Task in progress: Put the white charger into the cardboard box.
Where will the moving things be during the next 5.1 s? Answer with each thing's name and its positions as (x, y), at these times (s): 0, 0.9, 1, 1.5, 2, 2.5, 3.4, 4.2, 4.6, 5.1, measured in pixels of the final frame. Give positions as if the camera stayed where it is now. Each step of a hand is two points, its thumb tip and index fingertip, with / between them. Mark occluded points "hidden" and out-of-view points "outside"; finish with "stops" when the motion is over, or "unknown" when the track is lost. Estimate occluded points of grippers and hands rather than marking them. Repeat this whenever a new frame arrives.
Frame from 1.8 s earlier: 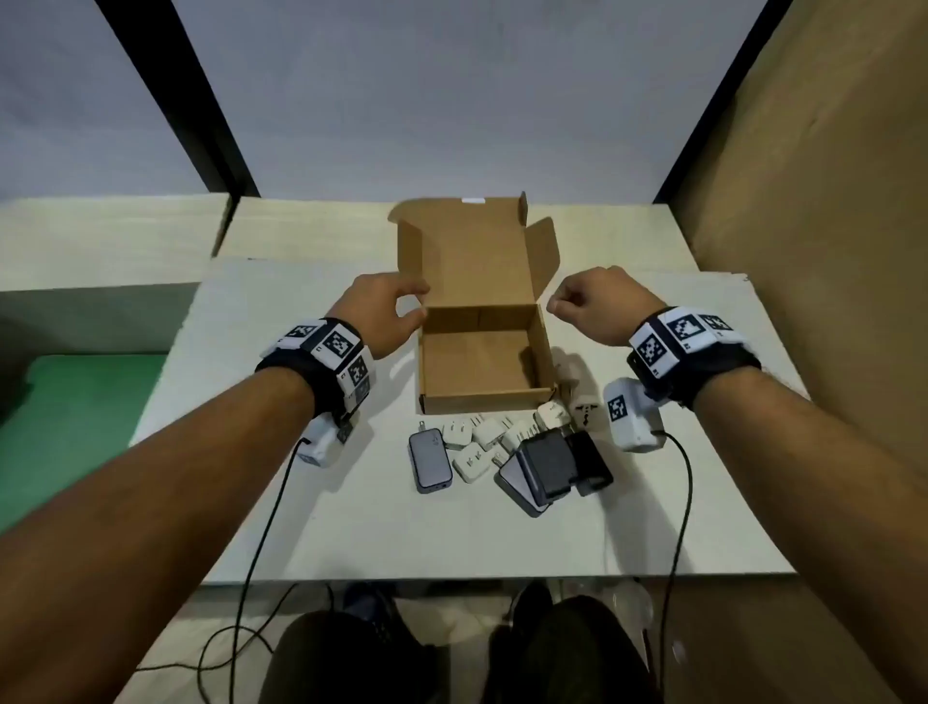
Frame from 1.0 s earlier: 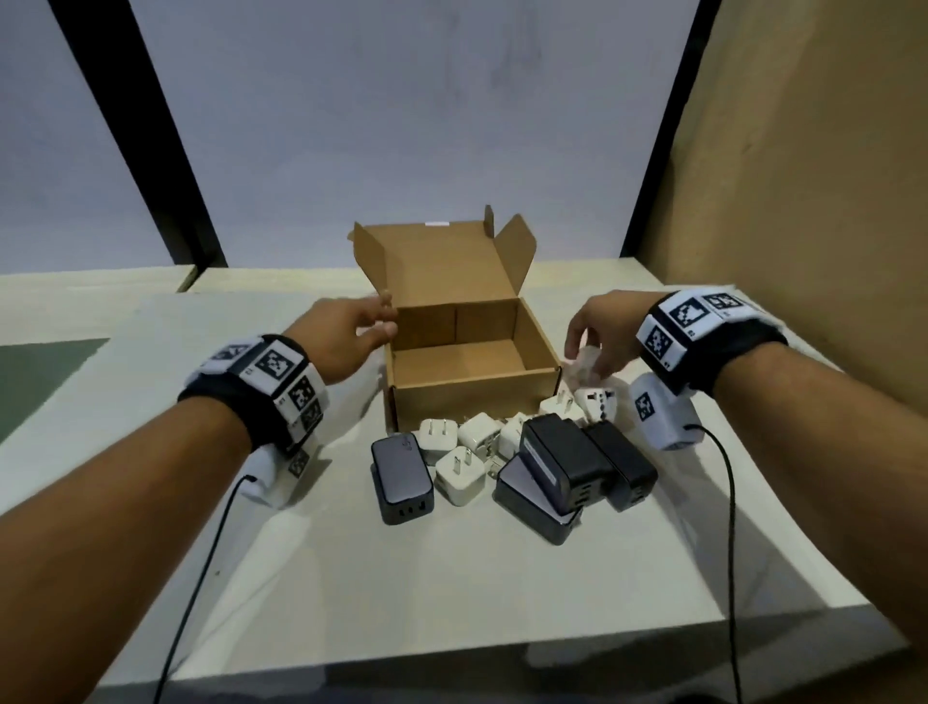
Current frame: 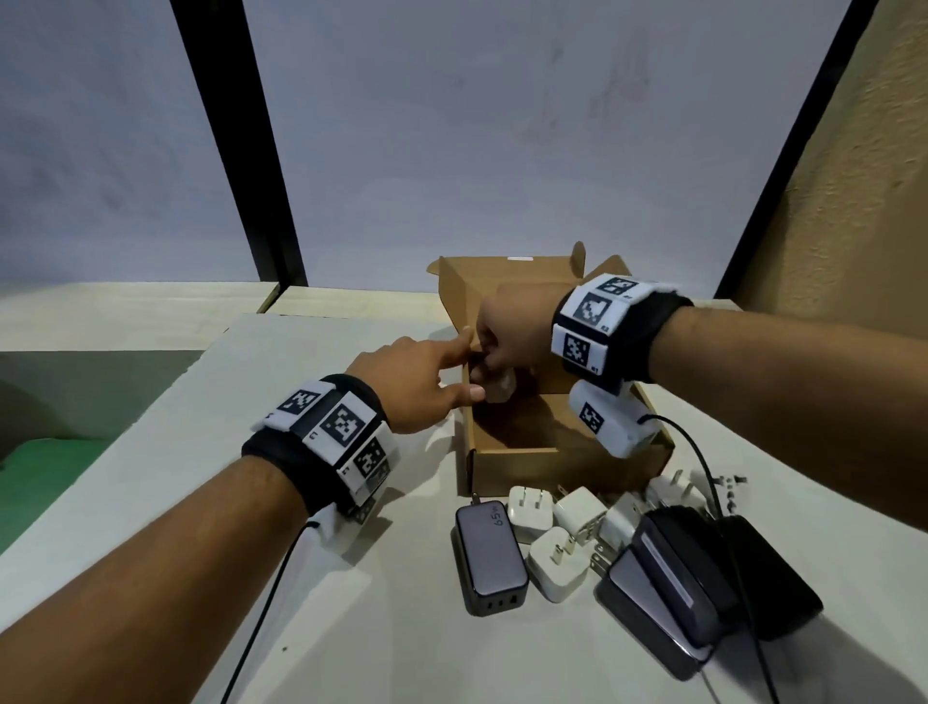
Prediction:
white plug adapter: (674, 495) (674, 495) (674, 495) (674, 495) (687, 495) (634, 394) (529, 401) stops
white plug adapter: (724, 494) (724, 494) (724, 494) (724, 494) (724, 494) (724, 494) (724, 494) (724, 494) (716, 480) (705, 361)
left hand: (486, 388)/(477, 330) (492, 397)/(481, 345) (490, 392)/(483, 352) (518, 442)/(493, 366) (524, 458)/(489, 374) (523, 458)/(487, 374) (519, 464)/(489, 373) (515, 465)/(490, 377) (519, 467)/(490, 380) (533, 468)/(486, 362)
right hand: (476, 367)/(499, 355) (516, 410)/(508, 403) (513, 407)/(509, 394) (693, 473)/(670, 444) (673, 482)/(665, 478) (636, 377)/(623, 368) (573, 421)/(558, 411) (649, 372)/(665, 372) (704, 511)/(697, 464) (682, 396)/(680, 365)

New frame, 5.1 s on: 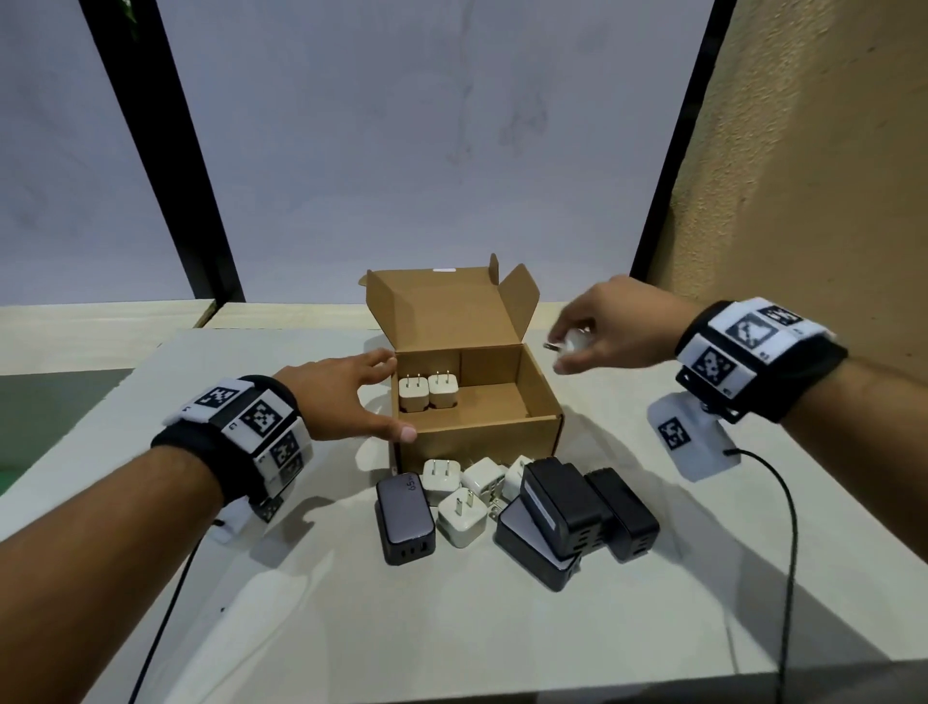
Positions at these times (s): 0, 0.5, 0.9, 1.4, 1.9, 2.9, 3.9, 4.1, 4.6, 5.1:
white plug adapter: (574, 344) (482, 380) (481, 393) (486, 398) (472, 385) stops
white plug adapter: (483, 478) (483, 478) (483, 478) (483, 478) (483, 478) (474, 476) (507, 387) (512, 403) (508, 404) (501, 387)
right hand: (557, 373)/(559, 350) (476, 394)/(488, 374) (468, 396)/(490, 382) (487, 385)/(501, 365) (487, 405)/(485, 387) (458, 483)/(487, 470) (504, 407)/(492, 384) (525, 414)/(506, 413) (502, 410)/(497, 380) (507, 390)/(490, 361)

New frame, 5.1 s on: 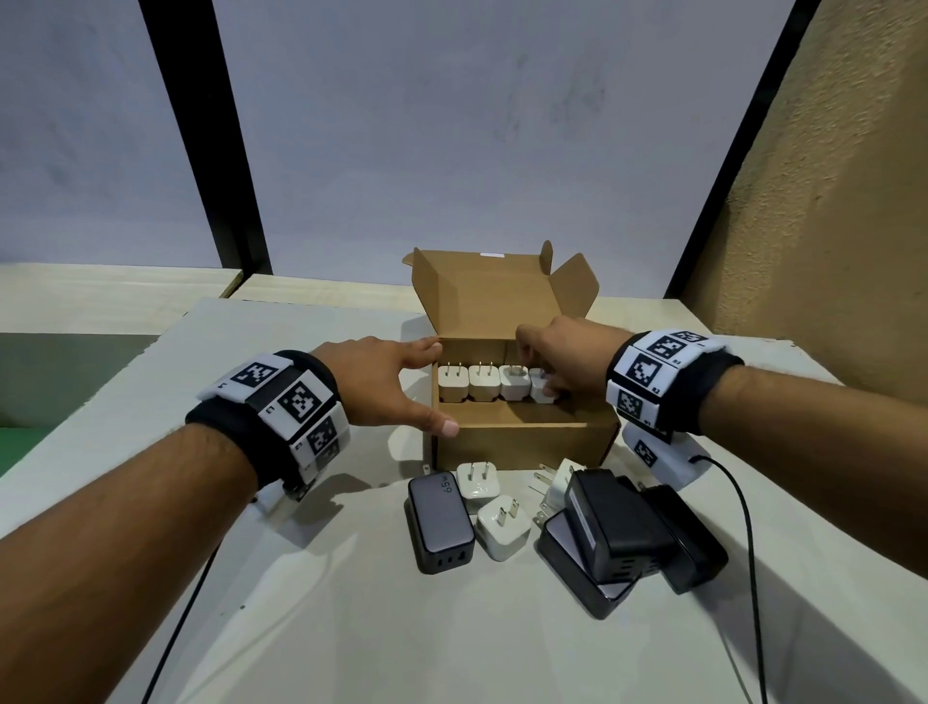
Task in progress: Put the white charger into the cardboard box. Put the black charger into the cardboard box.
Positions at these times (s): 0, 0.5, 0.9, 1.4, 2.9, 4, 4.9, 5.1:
black and gray charger: (619, 523) (619, 523) (603, 510) (549, 384) (510, 374) (458, 398) stops
right hand: (550, 388)/(532, 355) (530, 372)/(535, 349) (567, 524)/(596, 480) (544, 412)/(528, 347) (498, 356)/(477, 342) (445, 406)/(484, 414) (630, 491)/(634, 469) (670, 551)/(640, 490)

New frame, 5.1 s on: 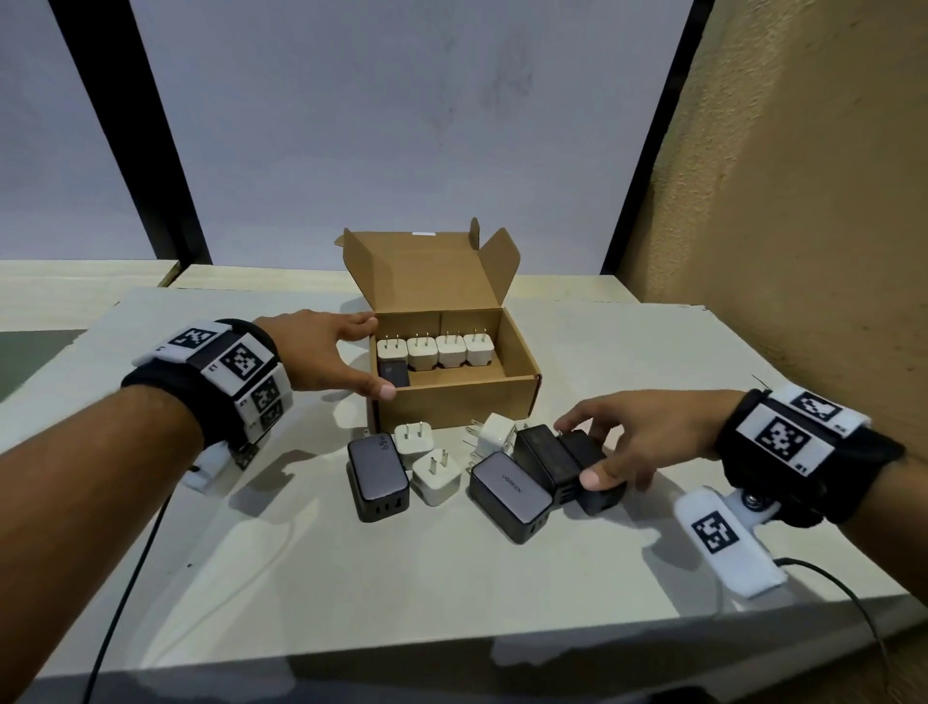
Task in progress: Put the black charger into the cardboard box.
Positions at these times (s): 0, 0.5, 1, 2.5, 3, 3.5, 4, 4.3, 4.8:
black and gray charger: (593, 472) (592, 357) (483, 320) (422, 371) stops
black and gray charger: (547, 462) (547, 462) (547, 462) (547, 462) (568, 442) (464, 352) (449, 368) stops
right hand: (579, 482)/(559, 437) (612, 353)/(565, 327) (462, 337)/(471, 319) (523, 424)/(525, 414) (573, 448)/(537, 415) (445, 347)/(454, 330) (427, 373)/(444, 360) (438, 364)/(451, 342) (476, 474)/(500, 450)

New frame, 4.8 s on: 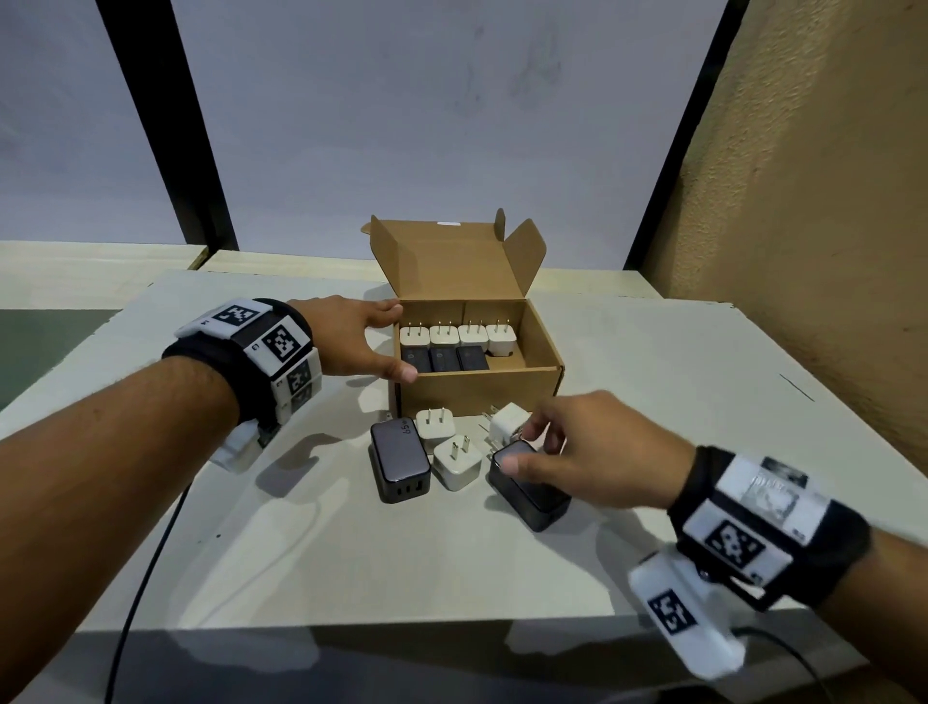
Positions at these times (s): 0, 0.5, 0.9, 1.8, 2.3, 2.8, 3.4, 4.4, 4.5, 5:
black and gray charger: (526, 485) (541, 447) (534, 361) (505, 315) (495, 359) stops
gray 65W charger: (399, 459) (399, 459) (399, 459) (399, 459) (399, 459) (399, 459) (400, 459) (390, 493) (390, 494) (464, 359)
white plug adapter: (434, 427) (434, 427) (434, 427) (434, 427) (434, 427) (434, 427) hidden (382, 455) (383, 454) (385, 447)
right hand: (498, 460)/(522, 438) (527, 426)/(496, 399) (518, 333)/(502, 343) (488, 290)/(497, 274) (492, 351)/(498, 352) (471, 355)/(462, 344) (379, 482)/(403, 463) (398, 544)/(370, 438) (391, 536)/(370, 430) (461, 400)/(437, 345)

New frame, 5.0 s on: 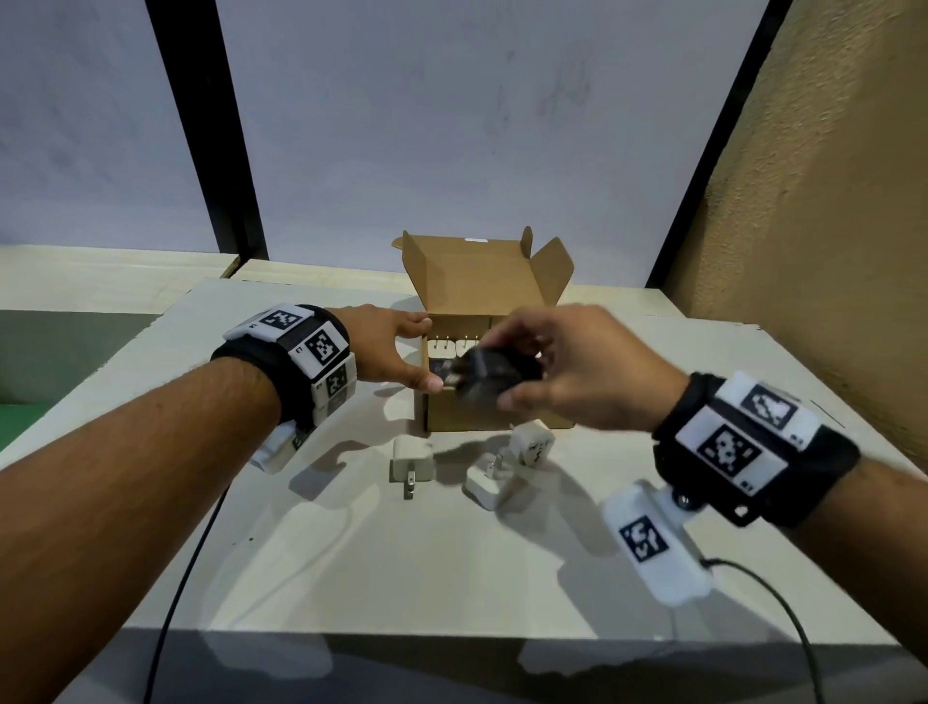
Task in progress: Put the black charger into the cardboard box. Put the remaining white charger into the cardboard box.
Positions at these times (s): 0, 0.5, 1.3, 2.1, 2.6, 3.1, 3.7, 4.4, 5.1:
gray 65W charger: (496, 375) (550, 331) (551, 373) hidden hidden (550, 371) (550, 371) hidden hidden
white plug adapter: (490, 480) (490, 480) (490, 480) (490, 480) (490, 480) (479, 485) (479, 317) (449, 342) (443, 342)
right hand: (492, 414)/(470, 360) (543, 334)/(542, 303) (533, 359)/(547, 351) (464, 359)/(436, 362) (485, 389)/(452, 387) (465, 533)/(455, 476) (460, 296)/(483, 315) (443, 329)/(452, 332) (453, 333)/(448, 316)

